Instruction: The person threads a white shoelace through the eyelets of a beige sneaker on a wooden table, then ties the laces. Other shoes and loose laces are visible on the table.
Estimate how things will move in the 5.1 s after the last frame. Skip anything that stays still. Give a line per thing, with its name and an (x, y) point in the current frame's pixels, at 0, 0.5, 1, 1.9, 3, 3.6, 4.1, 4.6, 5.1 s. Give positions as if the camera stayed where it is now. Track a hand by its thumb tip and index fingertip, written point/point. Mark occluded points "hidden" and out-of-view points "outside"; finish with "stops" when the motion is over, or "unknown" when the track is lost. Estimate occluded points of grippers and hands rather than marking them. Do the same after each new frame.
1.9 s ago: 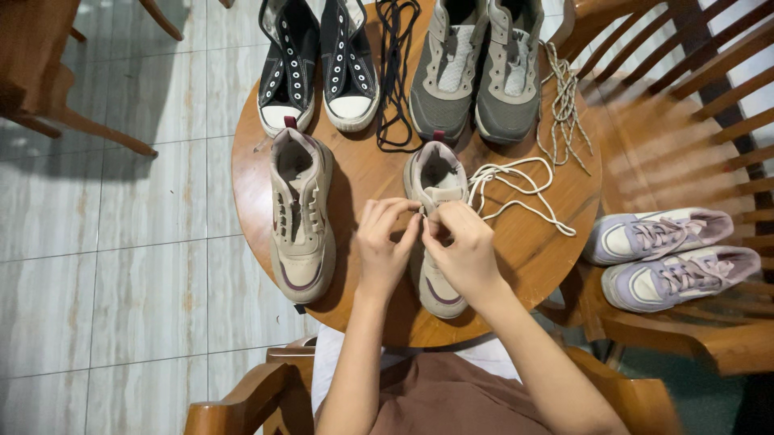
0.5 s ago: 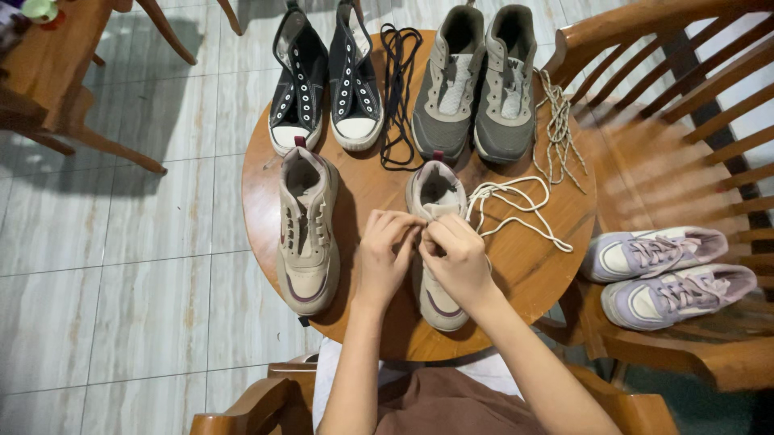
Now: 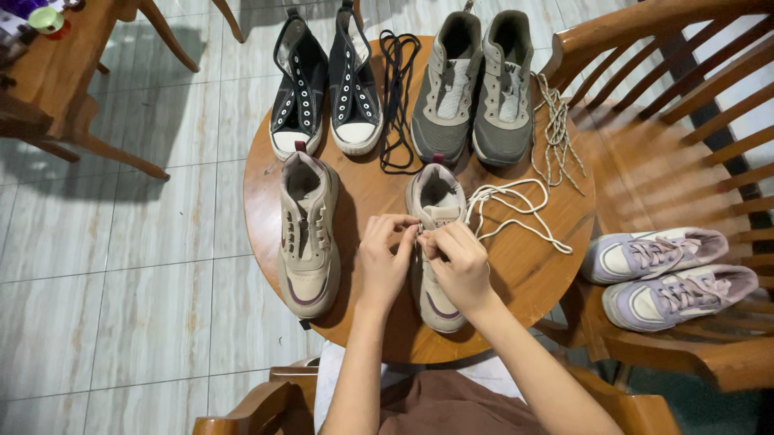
white shoelace: (431, 236) (435, 240) (434, 238) (440, 248) (449, 228) stops
left hand: (414, 228)/(413, 222) (418, 225)/(414, 223) (413, 224)/(413, 221) (391, 215)/(392, 199) (421, 215)/(420, 213) (419, 205)/(419, 200) (414, 204)/(415, 198) (425, 220)/(417, 207) (427, 224)/(423, 218)
right hand: (424, 239)/(434, 247) (425, 241)/(431, 237) (423, 235)/(432, 232) (419, 217)/(415, 206) (484, 183)/(485, 194) (464, 210)/(469, 209) (458, 204)/(466, 198) (461, 220)/(468, 206) (471, 223)/(472, 215)

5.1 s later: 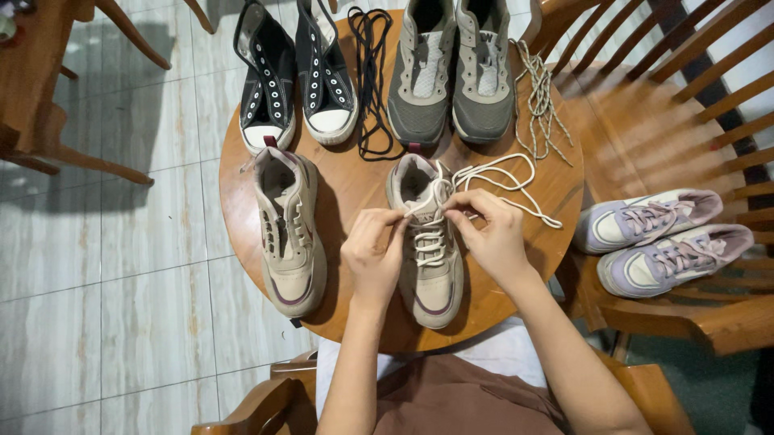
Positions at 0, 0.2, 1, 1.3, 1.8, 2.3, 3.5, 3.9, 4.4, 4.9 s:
left hand: (405, 218)/(400, 213) (406, 223)/(405, 216) (404, 217)/(405, 203) (428, 232)/(419, 214) (412, 222)/(404, 225) (416, 237)/(404, 234) (365, 235)/(376, 229) (344, 240)/(356, 242) (399, 246)/(392, 243) (415, 237)/(409, 235)
right hand: (451, 212)/(451, 204) (450, 209)/(450, 202) (446, 208)/(440, 203) (422, 221)/(415, 207) (448, 218)/(440, 205) (451, 228)/(443, 218) (539, 178)/(529, 185) (537, 184)/(524, 184) (466, 213)/(462, 201) (459, 210)/(460, 205)

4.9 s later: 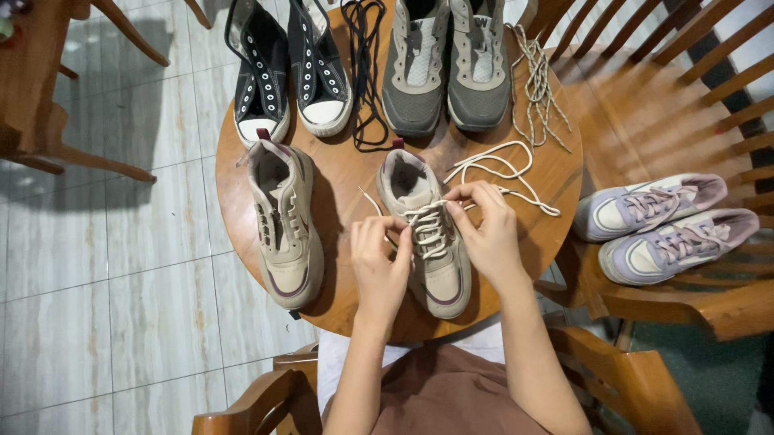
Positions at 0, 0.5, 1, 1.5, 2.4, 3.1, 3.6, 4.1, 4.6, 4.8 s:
left hand: (407, 231)/(401, 230) (400, 228)/(395, 222) (439, 256)/(434, 255) (436, 265)/(429, 267) (428, 261)/(417, 266) (380, 235)/(382, 238) (379, 212)/(384, 213) (405, 216)/(402, 214) stops
right hand: (450, 203)/(451, 197) (453, 216)/(455, 209) (433, 197)/(435, 191) (411, 184)/(416, 179) (426, 216)/(427, 204) (453, 219)/(445, 221) (466, 210)/(459, 219) (442, 212)/(442, 206) (440, 221)/(439, 218) (448, 217)/(447, 211)

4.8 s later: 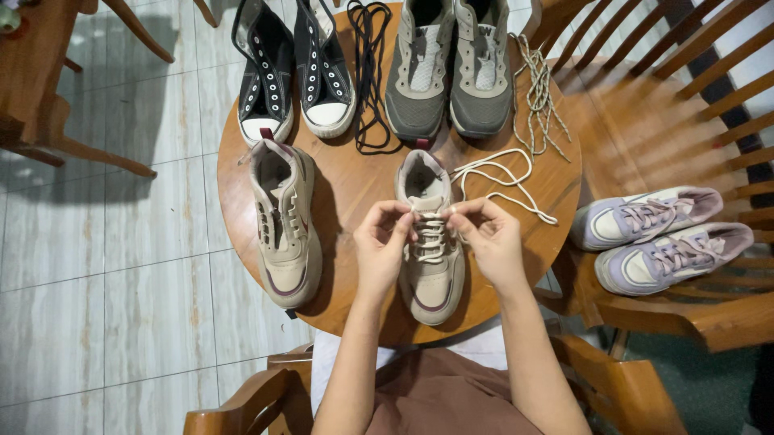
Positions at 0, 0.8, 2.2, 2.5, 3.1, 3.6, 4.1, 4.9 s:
left hand: (409, 215)/(409, 210) (409, 220)/(409, 215) (436, 228)/(434, 219) (435, 224)/(431, 215) (436, 225)/(430, 222) (433, 224)/(424, 226) (427, 218)/(422, 221) (419, 231)/(412, 227)
right hand: (454, 218)/(453, 212) (465, 214)/(464, 211) (446, 217)/(441, 214) (445, 215)/(442, 212) (456, 222)/(452, 218) (446, 215)/(437, 200) (439, 208)/(431, 204) (466, 192)/(481, 191)

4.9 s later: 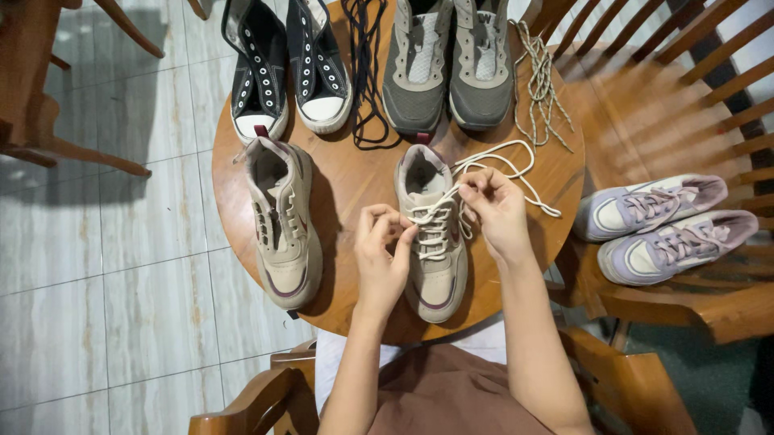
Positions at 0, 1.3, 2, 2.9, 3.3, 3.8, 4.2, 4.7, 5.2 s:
beige sneaker: (431, 236) (429, 238) (431, 234) (429, 233) (425, 236) (428, 236) (422, 230) (425, 212) (417, 204)
white shoelace: (435, 217) (435, 226) (435, 217) (428, 214) (425, 216) (426, 215) (360, 246) stops
left hand: (415, 228)/(408, 225) (425, 225)/(413, 221) (416, 233)/(405, 225) (401, 230)/(398, 227) (411, 232)/(405, 227) (401, 246)/(398, 239) (399, 239)/(392, 210) (400, 216)/(396, 193) (435, 237)/(397, 196)
right hand: (462, 187)/(477, 186) (442, 192)/(443, 184) (455, 179)/(450, 177) (459, 172)/(454, 168) (453, 179)/(448, 175) (462, 165)/(458, 158) (455, 244)/(483, 206) (442, 229)/(467, 192) (508, 199)/(520, 181)

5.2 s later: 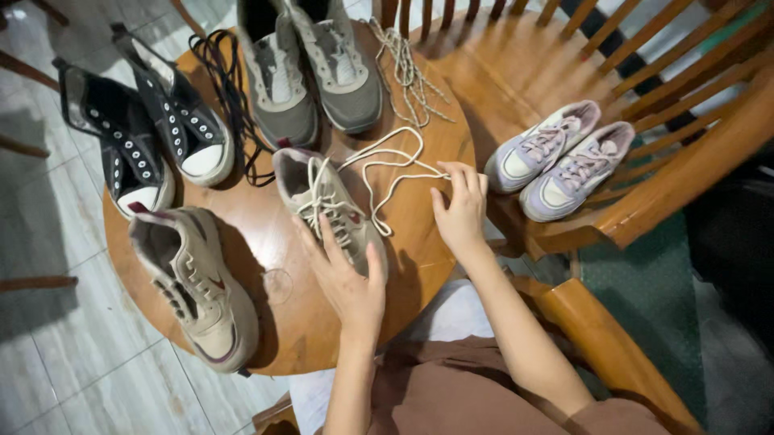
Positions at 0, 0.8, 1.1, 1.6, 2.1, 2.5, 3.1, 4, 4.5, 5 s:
beige sneaker: (331, 217) (311, 251) stops
beige sneaker: (200, 284) (200, 284) (200, 284) (200, 284) (200, 284) (200, 284) (200, 284) (200, 284) (176, 300) (214, 306)
white shoelace: (393, 169) (377, 307) (284, 344) (147, 428) (213, 419) (202, 402) (294, 385) (320, 380) (326, 383) (325, 367)
left hand: (369, 244)/(319, 214) (351, 293)/(357, 296) (249, 316)/(265, 326) (247, 324)/(259, 335) (238, 334)/(254, 337) (251, 334)/(264, 349) (333, 267)/(333, 261) (329, 255)/(296, 233) (275, 302)/(191, 296) (309, 305)/(248, 294)
right hand: (436, 191)/(441, 172) (490, 257)/(485, 255) (450, 245)/(453, 240) (298, 303)/(299, 296) (337, 311)/(325, 289) (338, 292)/(344, 289) (363, 305)/(358, 297) (391, 305)/(398, 302) (318, 296)/(308, 290) (329, 280)/(326, 274)

